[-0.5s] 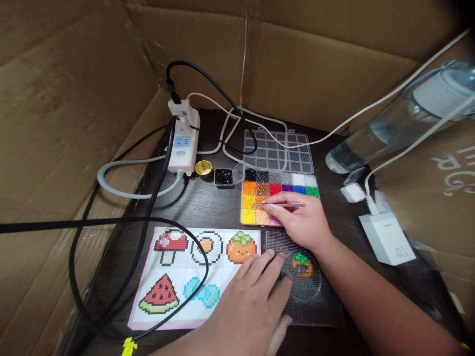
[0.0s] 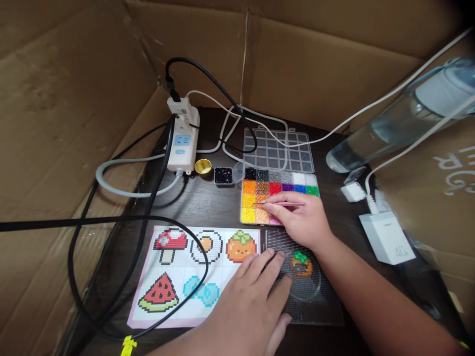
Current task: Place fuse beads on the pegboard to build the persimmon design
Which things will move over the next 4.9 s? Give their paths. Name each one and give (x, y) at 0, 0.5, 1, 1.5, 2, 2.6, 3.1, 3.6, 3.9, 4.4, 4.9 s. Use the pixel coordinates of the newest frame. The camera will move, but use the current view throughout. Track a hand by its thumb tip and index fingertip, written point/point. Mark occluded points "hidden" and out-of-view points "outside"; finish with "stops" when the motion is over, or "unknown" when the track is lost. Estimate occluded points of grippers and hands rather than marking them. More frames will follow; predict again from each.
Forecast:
pink tweezers: (282, 204) (300, 202) (378, 290) (362, 286) (358, 283) stops
left hand: (292, 318)/(292, 281) (287, 310)/(294, 279) (285, 301)/(295, 277) (288, 302)/(295, 275) (289, 301)/(295, 275) unknown
right hand: (263, 204)/(264, 205) (276, 199)/(275, 200) (353, 276)/(351, 278) (340, 275)/(337, 275) (338, 274)/(336, 275) (338, 275)/(337, 275) (338, 275)/(337, 275) (339, 275)/(336, 275) stops

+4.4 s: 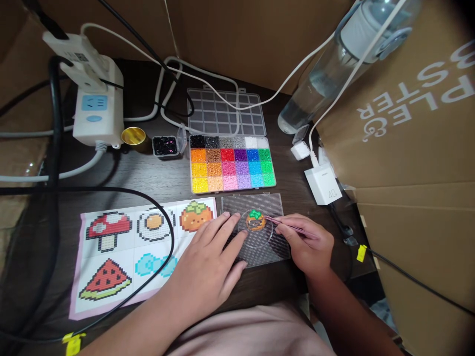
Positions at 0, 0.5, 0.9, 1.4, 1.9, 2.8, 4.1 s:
pink tweezers: (292, 227) (293, 228) (295, 226) (297, 226) (297, 226) (296, 225) (307, 215)
left hand: (240, 258)/(247, 234) (242, 254)/(247, 232) (244, 250)/(251, 225) (240, 261)/(251, 229) (253, 233)/(259, 218) (262, 226)/(262, 216) (256, 242)/(264, 240)
right hand: (281, 224)/(278, 222) (280, 225)/(278, 222) (281, 224)/(280, 221) (281, 224)/(281, 221) (283, 223)/(281, 222) (283, 224)/(281, 220) (296, 212)/(294, 209)

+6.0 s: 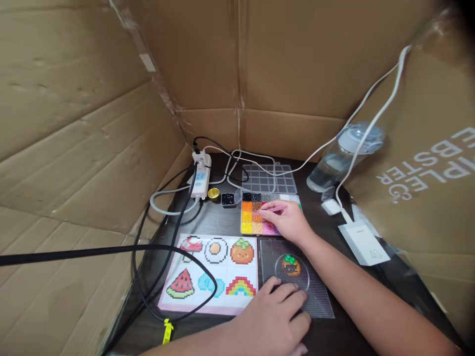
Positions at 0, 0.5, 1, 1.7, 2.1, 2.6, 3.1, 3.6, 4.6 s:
pink tweezers: (270, 211) (266, 211) (265, 212) (265, 212) (265, 213) (312, 224) (333, 277) stops
right hand: (257, 212)/(259, 213) (254, 212)/(257, 214) (254, 212)/(257, 214) (254, 213)/(257, 215) (254, 213)/(257, 214) (292, 223)/(292, 222) (319, 270)/(314, 265) stops

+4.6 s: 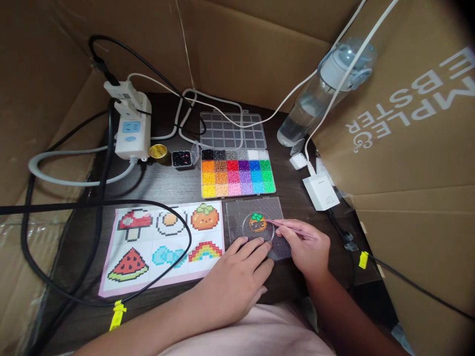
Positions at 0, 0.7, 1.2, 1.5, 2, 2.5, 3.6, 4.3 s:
pink tweezers: (291, 228) (297, 222) (302, 224) (293, 223) (293, 221) (292, 221) (237, 165) (240, 177)
right hand: (280, 226)/(277, 222) (306, 220)/(302, 220) (307, 222)/(299, 223) (292, 223)/(288, 223) (293, 220)/(289, 218) (290, 219)/(288, 217) (227, 169)/(227, 168) (223, 173)/(228, 176)

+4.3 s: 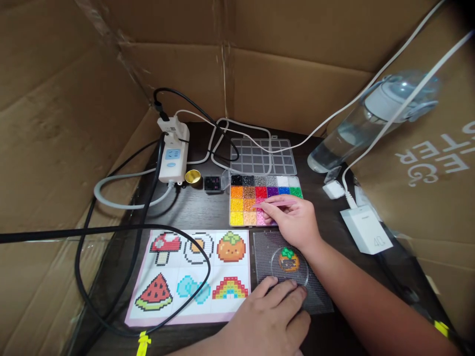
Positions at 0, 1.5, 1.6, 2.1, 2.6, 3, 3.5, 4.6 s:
pink tweezers: (275, 207) (273, 207) (273, 208) (274, 208) (322, 219) (350, 276) (339, 275) (337, 275)
left hand: (308, 355)/(304, 316) (306, 354)/(305, 317) (306, 353)/(305, 316) (306, 353)/(305, 317) outside/(306, 318) (305, 355)/(307, 318) (307, 352)/(313, 317) (306, 350)/(313, 316)
right hand: (258, 202)/(261, 203) (257, 203)/(260, 204) (257, 203)/(260, 203) (257, 203)/(260, 203) (298, 213)/(300, 212) (328, 266)/(326, 260) (322, 268)/(319, 264) (320, 266)/(316, 260)

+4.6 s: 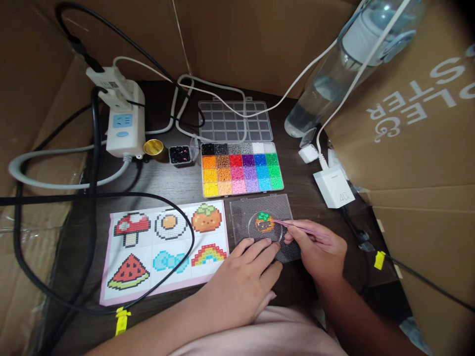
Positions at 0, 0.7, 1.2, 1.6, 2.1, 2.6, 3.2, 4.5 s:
pink tweezers: (303, 230) (318, 224) (322, 219) (321, 217) (319, 218) (318, 218) (317, 219) (319, 206)
right hand: (289, 225)/(286, 221) (315, 221)/(310, 218) (323, 217)/(319, 213) (321, 220)/(319, 211) (320, 218)/(316, 211) (317, 216)/(313, 211) (318, 217)/(311, 212) (312, 202)/(307, 199)

